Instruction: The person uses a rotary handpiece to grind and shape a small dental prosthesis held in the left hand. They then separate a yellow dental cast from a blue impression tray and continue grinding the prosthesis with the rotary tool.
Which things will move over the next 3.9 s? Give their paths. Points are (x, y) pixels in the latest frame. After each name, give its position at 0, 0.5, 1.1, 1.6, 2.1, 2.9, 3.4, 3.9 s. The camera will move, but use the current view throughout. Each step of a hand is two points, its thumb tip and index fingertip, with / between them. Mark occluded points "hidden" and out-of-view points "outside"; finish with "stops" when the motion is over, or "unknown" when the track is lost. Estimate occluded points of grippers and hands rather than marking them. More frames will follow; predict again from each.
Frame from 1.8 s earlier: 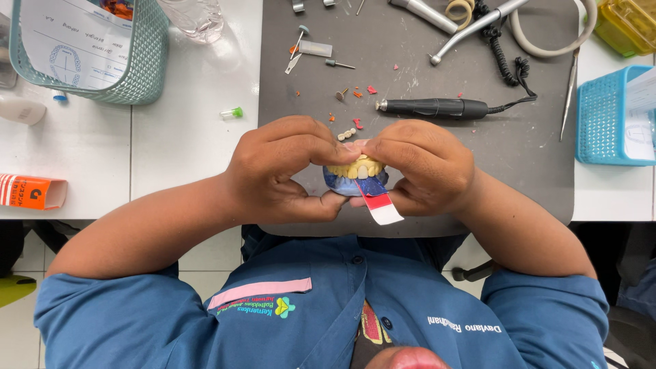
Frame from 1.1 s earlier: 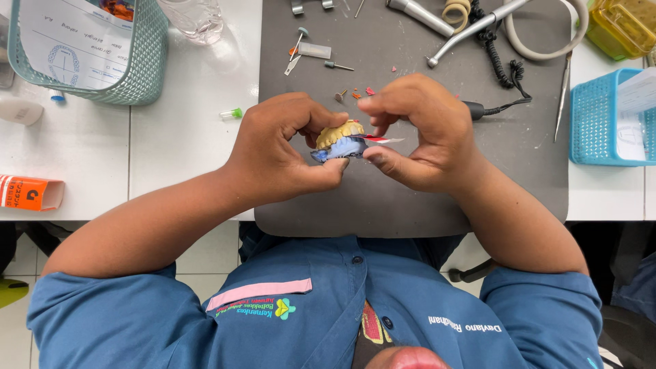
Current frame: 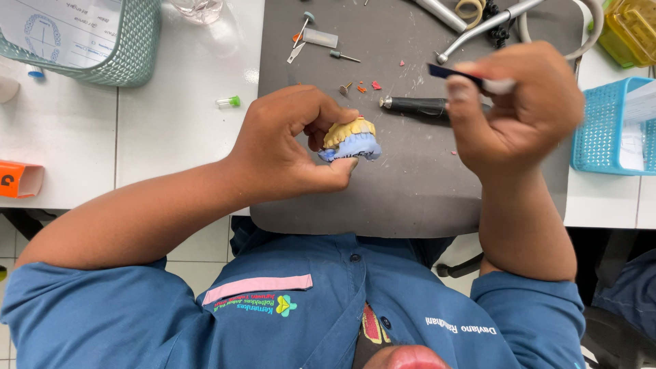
blue dental arch cast: (351, 150) (360, 138) (408, 142) (453, 102) (445, 92) (439, 99) (446, 107) (444, 88)
blue and red articulating paper strip: (466, 78) (360, 85) stops
small tooth-colored dental crown: hidden (357, 114) (348, 97) (346, 102) (346, 108) (342, 108) (344, 112) (349, 117)
left hand: (347, 161)/(345, 124) (354, 153)/(348, 108) (326, 105)/(345, 94) (322, 110)/(344, 98) (323, 111)/(345, 107) (320, 110)/(341, 106) (323, 115)/(341, 108) (330, 122)/(346, 112)
right hand: (448, 77)/(463, 64) (373, 146)/(387, 116) (409, 138)/(429, 101) (435, 111)/(426, 86) (440, 109)/(412, 58) (434, 119)/(405, 66) (439, 124)/(415, 102) (441, 106)/(417, 78)

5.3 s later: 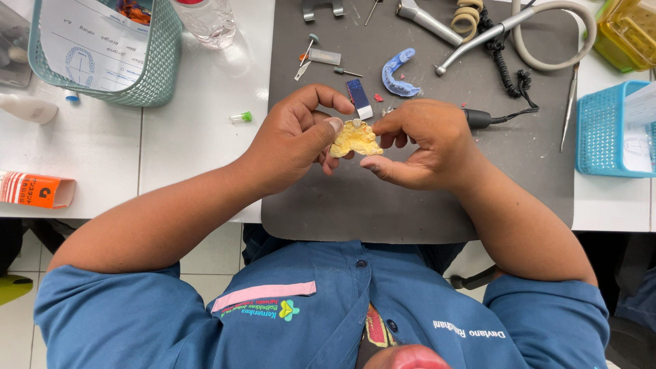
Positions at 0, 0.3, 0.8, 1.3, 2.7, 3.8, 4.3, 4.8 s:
yellow dental cast: (356, 140) (356, 137) (356, 135) (357, 133) (310, 88) (296, 79) stops
black rotary handpiece: (474, 119) (474, 119) (474, 119) (474, 119) (428, 115) (390, 99) (427, 64) (433, 51)
small polishing wheel bur: hidden hidden hidden hidden (378, 112) (369, 74) hidden hidden
left hand: (337, 121)/(348, 112) (336, 118)/(347, 109) (335, 116)/(346, 107) (338, 118)/(345, 107) (299, 79)/(297, 69) (423, 130)/(465, 124) (409, 38)/(404, 51) (314, 56)/(309, 59)
right hand: (364, 164)/(378, 132) (364, 159)/(378, 131) (365, 157)/(380, 134) (366, 153)/(380, 126) (426, 124)/(440, 97) (380, 141)/(374, 111) (395, 86)/(418, 95) (410, 64)/(426, 76)

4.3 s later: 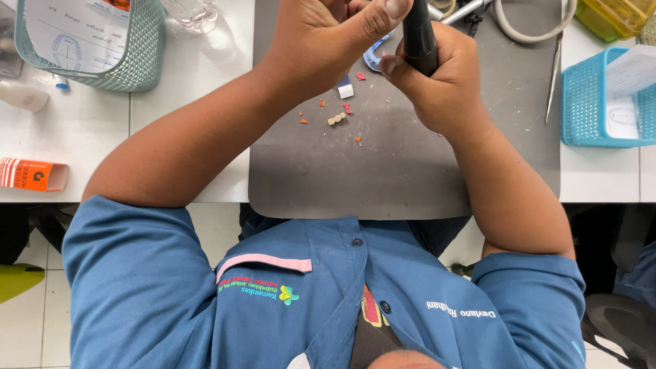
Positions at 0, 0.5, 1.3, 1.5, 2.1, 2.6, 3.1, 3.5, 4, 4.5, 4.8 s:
black rotary handpiece: (418, 36) (425, 22) (433, 24) (437, 26) (424, 19) (420, 15) outside outside outside outside outside
ivory multi-tooth dental bridge: (336, 119) (336, 119) (347, 118) (355, 114) (389, 122) (418, 147) hidden hidden hidden hidden hidden
left hand: (399, 3)/(394, 19) (304, 33)/(299, 37) (333, 122)/(318, 115) (349, 118)/(338, 110) (374, 126)/(368, 119) (406, 151)/(394, 146) outside outside (442, 67)/(439, 65) (303, 19)/(305, 12) (302, 13)/(305, 3)
right hand: (387, 61)/(410, 71) (402, 39)/(418, 51) (404, 24)/(428, 44) (407, 26)/(426, 45) (397, 33)/(411, 46) (398, 35)/(409, 39) (381, 31)/(399, 28) (405, 4)/(421, 3) outside (448, 7)/(463, 3) (440, 11)/(461, 14)

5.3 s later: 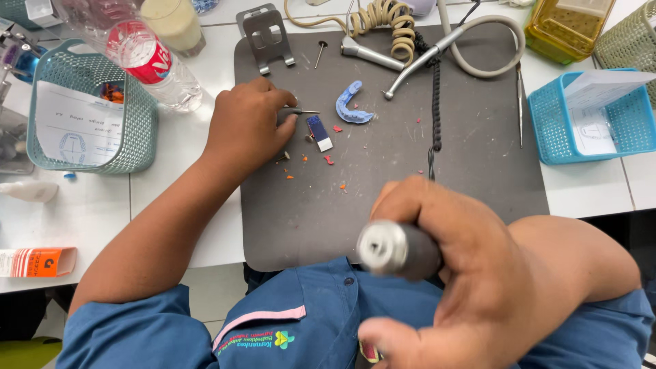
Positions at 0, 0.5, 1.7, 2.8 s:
black rotary handpiece: (402, 251) (430, 145) (362, 112) (350, 136)
green-tipped grinding bur: (305, 112) (304, 108) (306, 102) (305, 138)
left hand: (290, 119)/(290, 107) (291, 118)/(284, 115) (291, 114)/(289, 111) (296, 141)/(301, 135)
right hand: (380, 329)/(383, 242) (376, 171)/(409, 136) (352, 126)/(367, 105) (350, 150)/(357, 125)

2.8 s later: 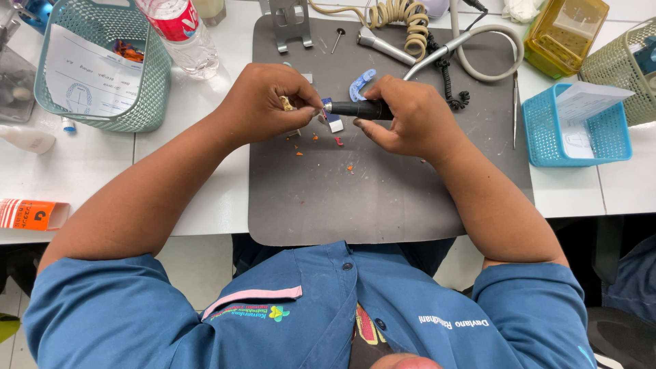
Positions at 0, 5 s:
yellow dental cast: (287, 104) (312, 90)
left hand: (311, 108)/(316, 103) (301, 92)/(292, 86)

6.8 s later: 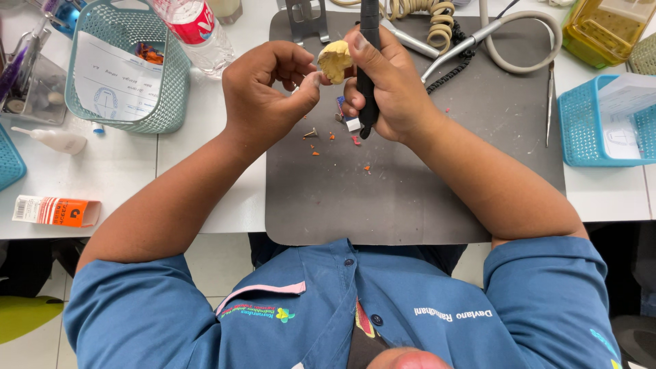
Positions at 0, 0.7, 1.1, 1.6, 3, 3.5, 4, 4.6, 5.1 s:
yellow dental cast: (335, 60) (324, 69) (333, 63) (332, 94) hidden hidden (342, 84) stops
black rotary handpiece: (368, 62) (359, 64) (364, 67) (347, 69) (360, 80) (357, 83) (411, 75) (399, 140) (395, 145)
small tooth-colored dental crown: (313, 67) (312, 67) (312, 68) (325, 83) (339, 91) (336, 95) (339, 118) (359, 155) (360, 157)
green-tipped grinding bur: hidden hidden hidden (317, 25) hidden (347, 15) (423, 23) (377, 151) (372, 156)
left hand: (318, 75)/(308, 59) (317, 71)/(306, 64) (317, 72)/(307, 65) (324, 88)/(316, 78) (336, 101)/(327, 88) (334, 104)/(330, 89) (342, 132)/(332, 110) (359, 166)/(353, 145) (360, 164)/(355, 147)
right hand: (360, 37)/(351, 44) (342, 58)/(339, 62) (347, 44)/(343, 56) (333, 76)/(345, 85) (351, 83)/(338, 92) (346, 87)/(337, 95) (405, 80)/(395, 73) (357, 172)/(398, 138) (355, 171)/(398, 141)

